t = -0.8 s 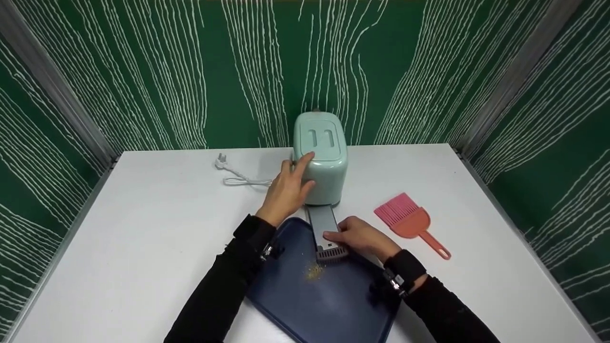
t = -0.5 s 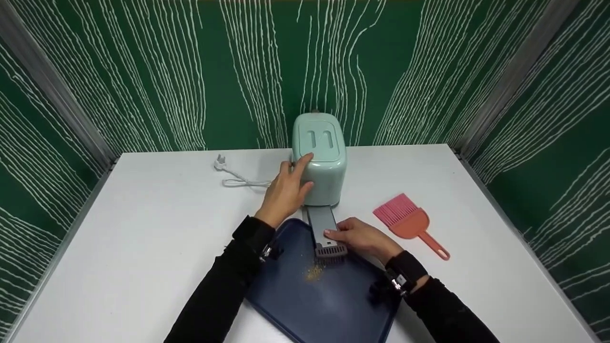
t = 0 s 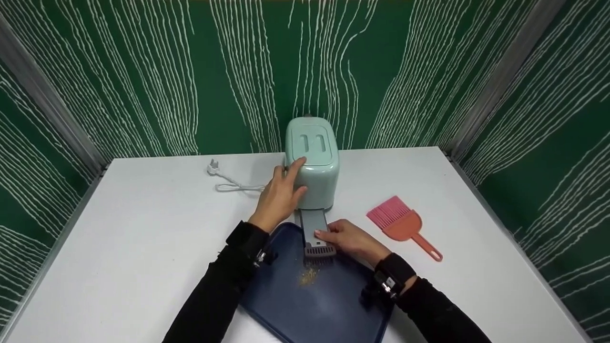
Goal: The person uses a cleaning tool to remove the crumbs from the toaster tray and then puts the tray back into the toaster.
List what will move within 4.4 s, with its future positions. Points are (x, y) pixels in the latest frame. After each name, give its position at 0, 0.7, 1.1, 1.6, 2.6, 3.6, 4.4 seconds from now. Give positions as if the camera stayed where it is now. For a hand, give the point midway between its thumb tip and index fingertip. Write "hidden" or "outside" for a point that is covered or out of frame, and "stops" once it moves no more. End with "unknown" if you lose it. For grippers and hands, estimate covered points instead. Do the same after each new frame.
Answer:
gray toaster crumb tray: (315, 232) (312, 226) (312, 225) (313, 224) (309, 217) stops
right hand: (334, 237) (331, 230) (332, 229) (333, 236) (326, 219) (328, 226) (327, 219)

